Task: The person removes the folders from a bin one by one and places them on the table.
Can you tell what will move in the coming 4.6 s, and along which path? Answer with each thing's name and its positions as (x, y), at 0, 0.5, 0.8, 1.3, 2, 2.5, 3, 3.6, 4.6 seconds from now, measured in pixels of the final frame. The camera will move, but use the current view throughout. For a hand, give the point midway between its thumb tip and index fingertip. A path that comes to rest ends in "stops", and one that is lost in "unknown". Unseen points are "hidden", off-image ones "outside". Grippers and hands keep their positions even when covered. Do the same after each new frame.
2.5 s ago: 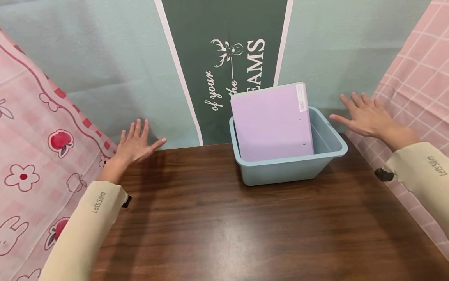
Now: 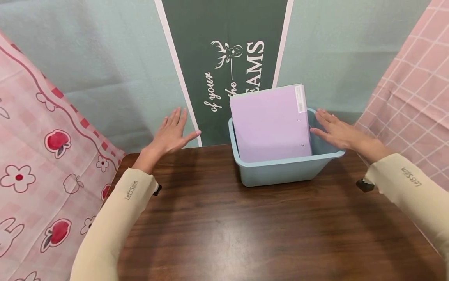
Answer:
left hand: (195, 119) (207, 118) unknown

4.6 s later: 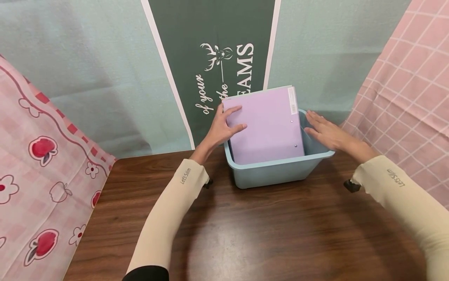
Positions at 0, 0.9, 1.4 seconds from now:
left hand: (249, 116) (252, 125) (250, 121)

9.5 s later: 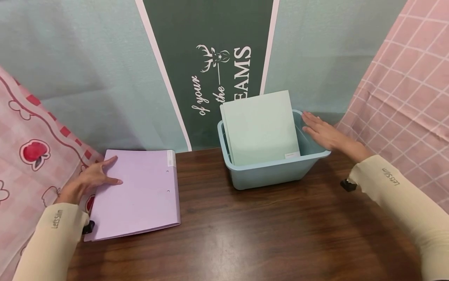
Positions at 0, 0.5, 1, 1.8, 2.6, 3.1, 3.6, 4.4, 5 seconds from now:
lavender folder: (137, 191) (136, 195) (129, 199) stops
left hand: (119, 169) (118, 173) (111, 177) (111, 180) (113, 177) (118, 171) (132, 164) (149, 156) (166, 148)

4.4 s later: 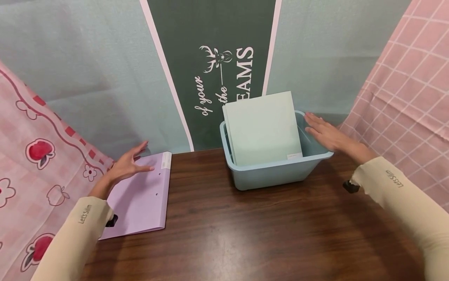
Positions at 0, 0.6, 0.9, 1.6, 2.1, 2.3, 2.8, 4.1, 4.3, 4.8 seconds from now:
left hand: (152, 155) (168, 147) (175, 143) (193, 132) (204, 127) (207, 125) (215, 119) (235, 111) (239, 110) (250, 115)

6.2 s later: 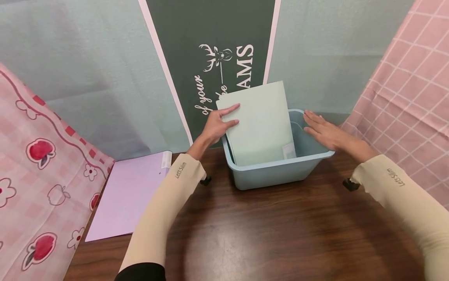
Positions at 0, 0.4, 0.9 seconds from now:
pale green folder: (259, 127) (254, 126) (251, 118)
left hand: (244, 112) (239, 112) (233, 108)

